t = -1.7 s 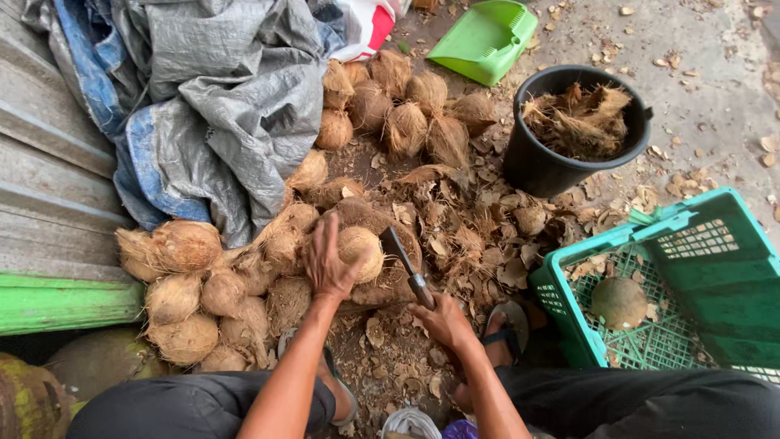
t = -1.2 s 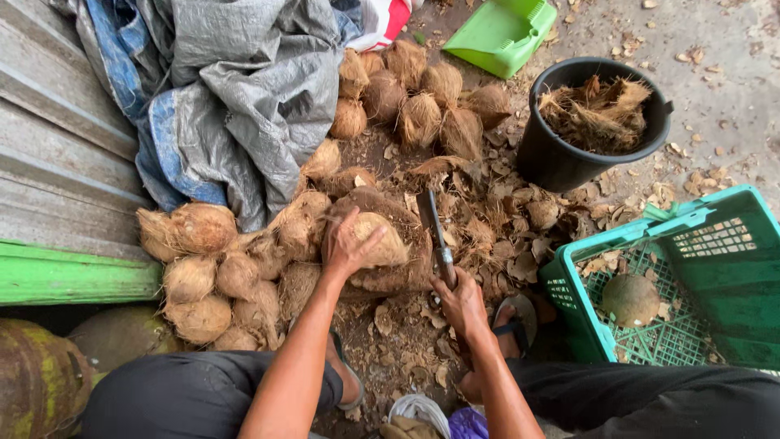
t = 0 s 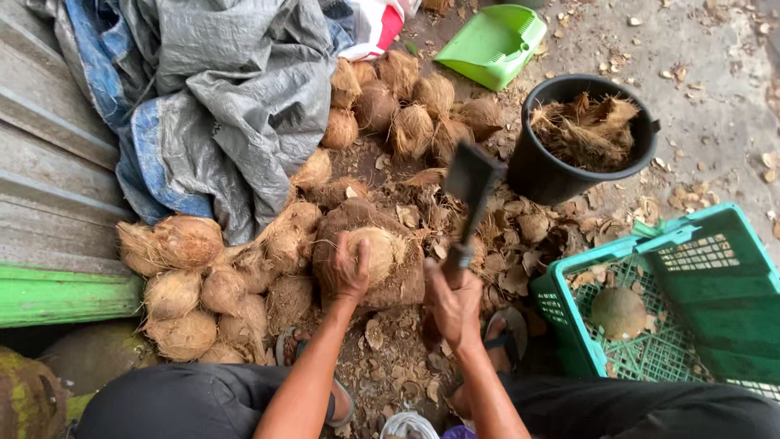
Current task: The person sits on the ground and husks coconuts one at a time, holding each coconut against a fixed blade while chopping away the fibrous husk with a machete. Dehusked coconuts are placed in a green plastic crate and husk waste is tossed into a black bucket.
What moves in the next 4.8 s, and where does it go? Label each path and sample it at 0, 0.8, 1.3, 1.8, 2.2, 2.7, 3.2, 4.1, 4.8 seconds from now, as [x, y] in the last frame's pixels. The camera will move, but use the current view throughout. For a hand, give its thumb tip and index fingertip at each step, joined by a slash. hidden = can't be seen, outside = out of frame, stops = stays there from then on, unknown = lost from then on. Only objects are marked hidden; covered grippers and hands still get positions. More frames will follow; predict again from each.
pale brown coconut: [369, 255] [374, 257] [375, 258] [368, 255] [357, 251] [336, 261] [339, 258] [331, 247] [346, 256]
machete with wooden handle: [459, 254] [465, 264] [453, 275] [432, 263] [419, 268] [407, 256] [433, 265] [433, 265] [442, 268]
tuft of coconut husk: hidden hidden hidden [398, 251] [388, 252] [388, 252] [380, 249] [583, 114] [583, 114]
left hand: [363, 242]/[354, 236] [367, 237]/[357, 230] [368, 241]/[355, 232] [372, 236]/[348, 228] [349, 231]/[342, 233] [320, 245]/[320, 235] [337, 241]/[324, 234] [353, 248]/[302, 211] [349, 235]/[327, 240]
right hand: [428, 279]/[435, 299] [426, 286]/[431, 309] [419, 298]/[428, 319] [414, 291]/[417, 306] [407, 296]/[410, 309] [402, 284]/[410, 295] [395, 272]/[394, 236] [524, 191]/[521, 162] [425, 284]/[457, 278]

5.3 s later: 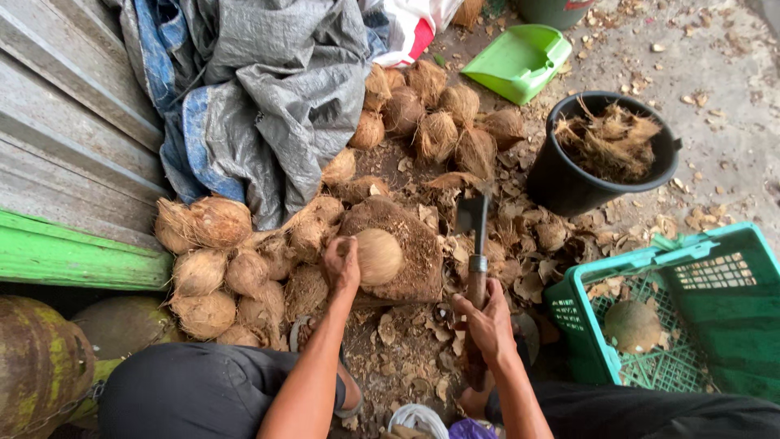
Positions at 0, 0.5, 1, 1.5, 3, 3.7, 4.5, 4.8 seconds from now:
machete with wooden handle: [478, 265] [421, 290] [435, 294] [427, 287] [434, 285] [428, 278] [435, 285] [436, 283]
left hand: [354, 233]/[353, 239] [364, 234]/[354, 239] [372, 229]/[369, 243] [369, 221]/[369, 238] [378, 223]/[364, 227] [377, 226]/[381, 243] [376, 228]/[380, 235] [377, 232]/[379, 242]
right hand: [457, 300]/[472, 291] [417, 311]/[423, 318] [430, 315]/[437, 315] [416, 300]/[424, 313] stops

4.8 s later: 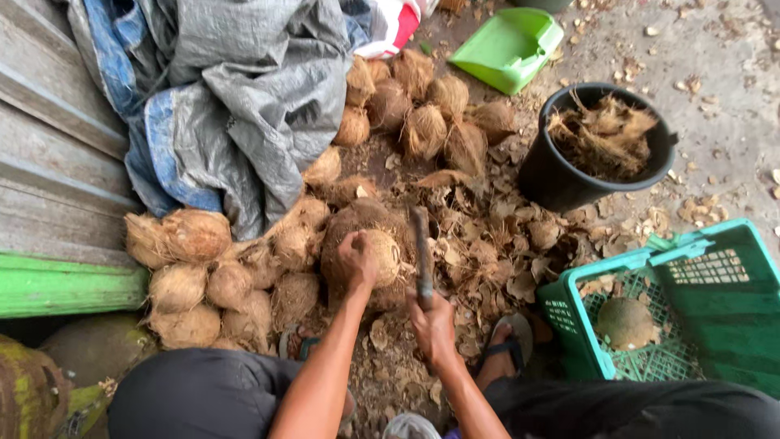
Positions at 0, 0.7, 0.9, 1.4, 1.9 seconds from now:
machete with wooden handle: [425, 283] [426, 267] [420, 286] [419, 284] [420, 276]
left hand: [364, 228]/[366, 238] [363, 230]/[362, 233] [385, 236]/[369, 236] [371, 229]/[371, 236] [380, 230]/[365, 235]

